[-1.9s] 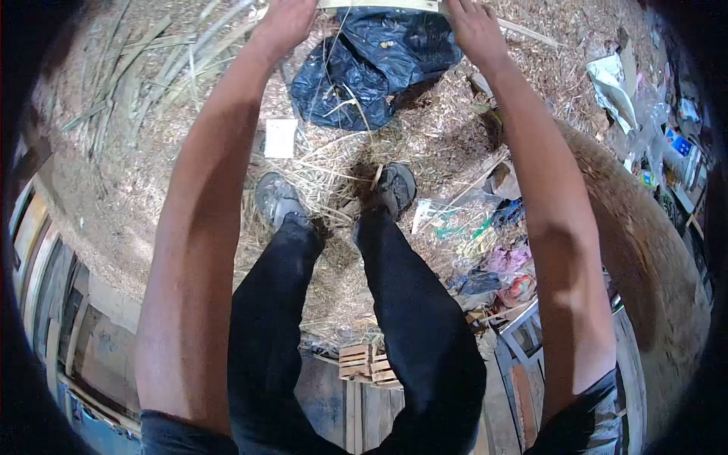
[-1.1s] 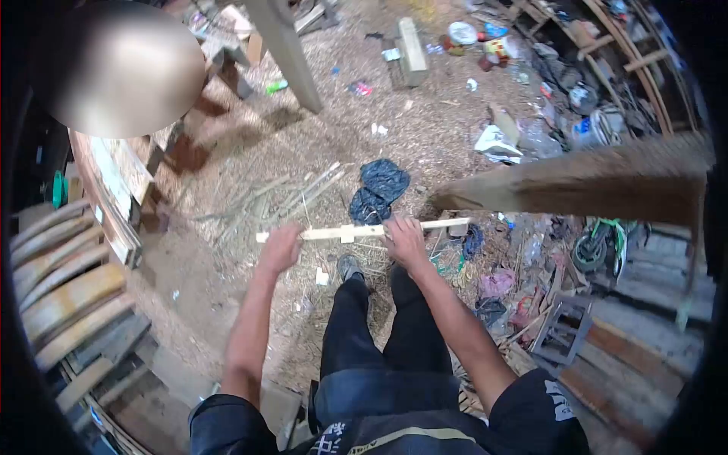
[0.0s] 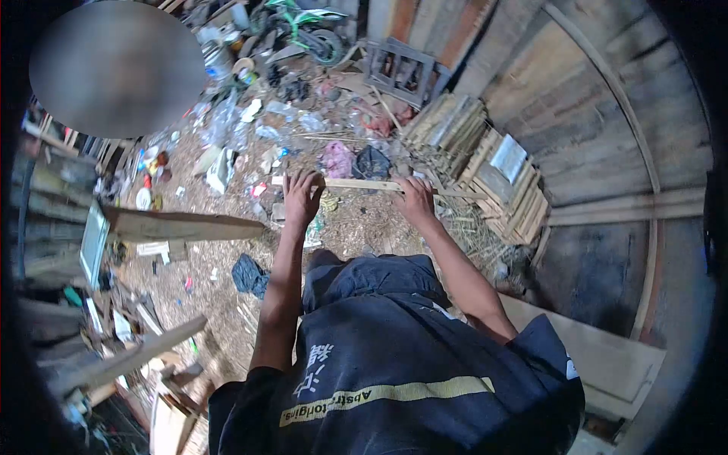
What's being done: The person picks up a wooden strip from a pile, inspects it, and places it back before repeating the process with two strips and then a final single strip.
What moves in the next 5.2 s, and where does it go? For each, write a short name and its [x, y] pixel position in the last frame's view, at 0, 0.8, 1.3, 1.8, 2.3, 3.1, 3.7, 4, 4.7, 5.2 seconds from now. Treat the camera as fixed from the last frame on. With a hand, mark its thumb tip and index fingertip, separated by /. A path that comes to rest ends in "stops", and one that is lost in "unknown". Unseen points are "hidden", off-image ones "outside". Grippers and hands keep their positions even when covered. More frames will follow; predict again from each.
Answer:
long pale wooden strip: [370, 185] [436, 67] [473, 86] [472, 110] [469, 111] [491, 94] hidden hidden hidden hidden
pale wooden strip: hidden [407, 127] [447, 121] [447, 115] [449, 115] hidden hidden hidden hidden hidden
left hand: [323, 190]/[320, 176] [413, 122]/[415, 125] [449, 121]/[448, 126] [450, 129]/[446, 132] [446, 126]/[445, 125] [462, 109]/[461, 110] [487, 193]/[487, 194] [452, 278]/[451, 279] [343, 387]/[343, 385] [285, 390]/[285, 389]
right hand: [390, 195]/[396, 182] [427, 105]/[424, 113] [462, 104]/[458, 109] [458, 128]/[459, 132] [458, 125]/[460, 128] [482, 129]/[483, 131] [475, 210]/[473, 215] [422, 293]/[413, 295] [308, 361]/[305, 360] [257, 362]/[255, 359]

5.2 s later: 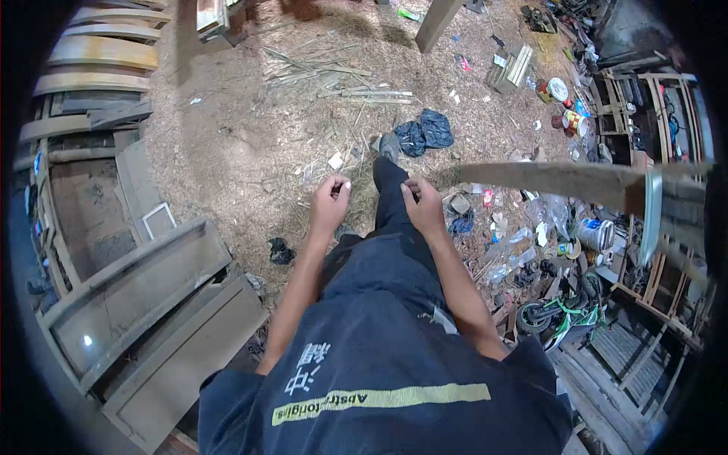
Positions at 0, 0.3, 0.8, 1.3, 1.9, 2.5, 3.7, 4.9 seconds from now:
pale wooden strip: [375, 101] [375, 101] [375, 101] [375, 99] [377, 94] [385, 84] [442, 131] [390, 385]
pale wooden strip: [377, 93] [377, 93] [377, 93] [377, 93] [378, 93] [386, 84] [444, 131] [389, 384]
left hand: [347, 185]/[346, 183] [353, 131]/[353, 131] [361, 91]/[362, 88] [359, 98]/[361, 94] [360, 93]/[362, 88] [360, 78]/[363, 74] [411, 104]/[430, 96] [408, 376]/[417, 383]
right hand: [406, 186]/[409, 183] [411, 116]/[414, 115] [396, 98]/[395, 95] [392, 99]/[390, 96] [394, 93]/[392, 90] [400, 87]/[403, 78] [460, 171]/[468, 158] [367, 395]/[372, 398]

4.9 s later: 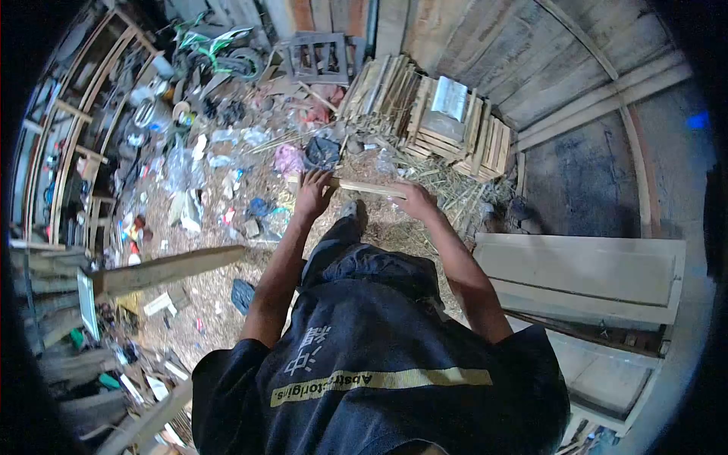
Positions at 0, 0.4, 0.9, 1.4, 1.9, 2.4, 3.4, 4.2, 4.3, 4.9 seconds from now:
pale wooden strip: [362, 187] [357, 99] [367, 68] [372, 78] [375, 77] [378, 74] hidden hidden hidden hidden
pale wooden strip: [364, 185] [359, 100] [378, 70] [388, 79] [385, 75] [386, 72] hidden hidden hidden hidden
left hand: [335, 188]/[331, 171] [353, 119]/[358, 122] [376, 82]/[379, 85] [375, 80]/[373, 84] [377, 79]/[374, 81] [377, 78]/[375, 79] [349, 65]/[347, 65] [330, 220]/[330, 225] [335, 253]/[336, 258] [362, 358]/[362, 352]
right hand: [390, 199]/[391, 185] [383, 135]/[386, 138] [390, 95]/[388, 101] [387, 90]/[383, 95] [380, 83]/[383, 87] [381, 83]/[387, 82] [375, 62]/[375, 62] [330, 188]/[328, 187] [333, 221]/[331, 219] [331, 342]/[327, 345]

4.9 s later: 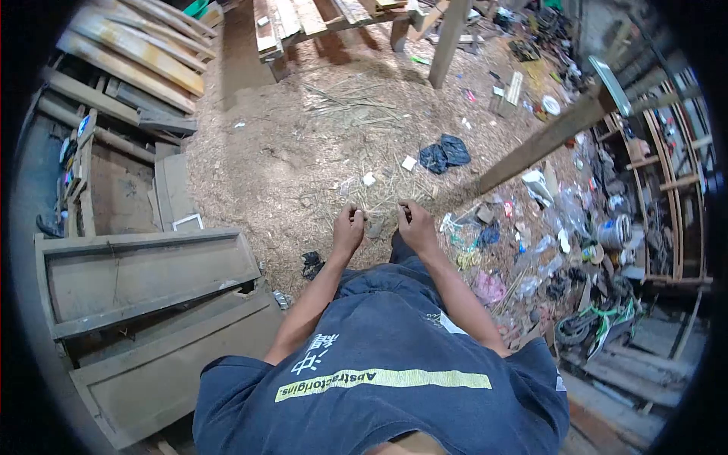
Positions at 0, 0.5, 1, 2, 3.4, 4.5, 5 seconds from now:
short pale wooden strip: hidden hidden hidden [371, 116] [363, 109] [396, 42] [465, 139]
long wooden strip: hidden hidden [358, 38] [358, 38] [361, 67] outside [496, 60]
left hand: [359, 209]/[361, 213] [378, 122]/[383, 128] [364, 85]/[364, 88] [365, 114]/[364, 111] [362, 110]/[357, 114] [385, 60]/[381, 62] [424, 148]/[430, 146]
right hand: [401, 210]/[402, 203] [411, 108]/[412, 103] [399, 78]/[403, 79] [384, 113]/[383, 111] [383, 94]/[388, 96] [400, 66]/[403, 78] [436, 159]/[434, 173]

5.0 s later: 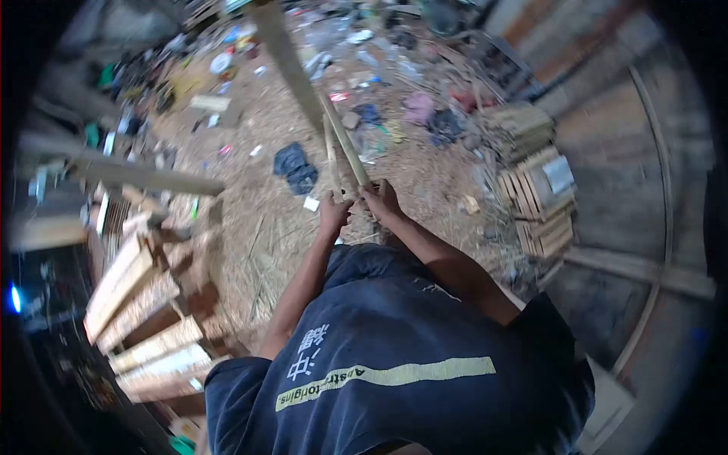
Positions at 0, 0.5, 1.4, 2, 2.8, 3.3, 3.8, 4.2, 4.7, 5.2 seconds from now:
short pale wooden strip: [332, 159] [472, 151] [525, 99] [542, 106] [532, 115] [532, 115] [532, 114] [532, 114] [534, 104] hidden
long wooden strip: [347, 146] [528, 156] [571, 102] [571, 108] [552, 118] [549, 120] [546, 121] [544, 124] [552, 117] hidden
left hand: [352, 202]/[343, 195] [463, 181]/[462, 179] [514, 112]/[507, 112] [528, 117]/[524, 114] [526, 123]/[526, 120] [524, 122]/[525, 119] [525, 121]/[526, 119] [525, 122]/[525, 119] [527, 110]/[525, 110] [528, 95]/[526, 95]
right hand: [361, 188]/[372, 187] [476, 184]/[474, 191] [534, 130]/[529, 134] [534, 132]/[531, 137] [529, 129]/[528, 133] [528, 129]/[534, 132] [528, 130]/[530, 134] [529, 131]/[531, 134] [538, 127]/[539, 128] [551, 105]/[552, 107]

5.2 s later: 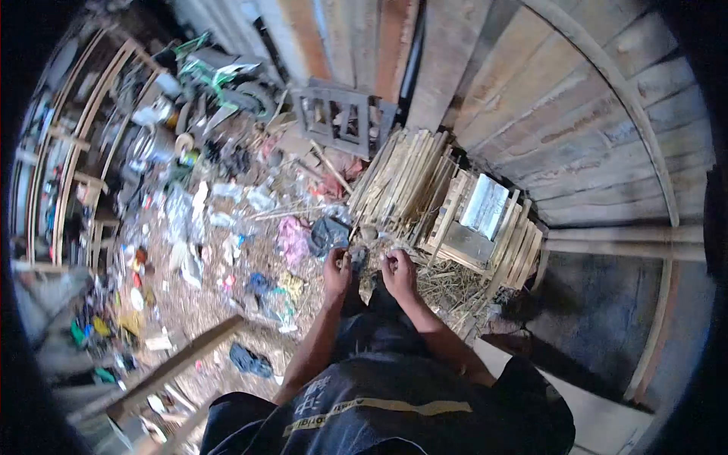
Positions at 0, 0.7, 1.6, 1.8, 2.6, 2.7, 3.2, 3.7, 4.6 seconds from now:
left hand: [347, 253]/[346, 249] [281, 391]/[277, 388] outside outside outside outside outside [305, 443]/[303, 446] [307, 442]/[304, 444]
right hand: [384, 256]/[389, 256] [284, 379]/[282, 374] outside outside outside outside outside [297, 445]/[294, 444] [283, 436]/[283, 438]

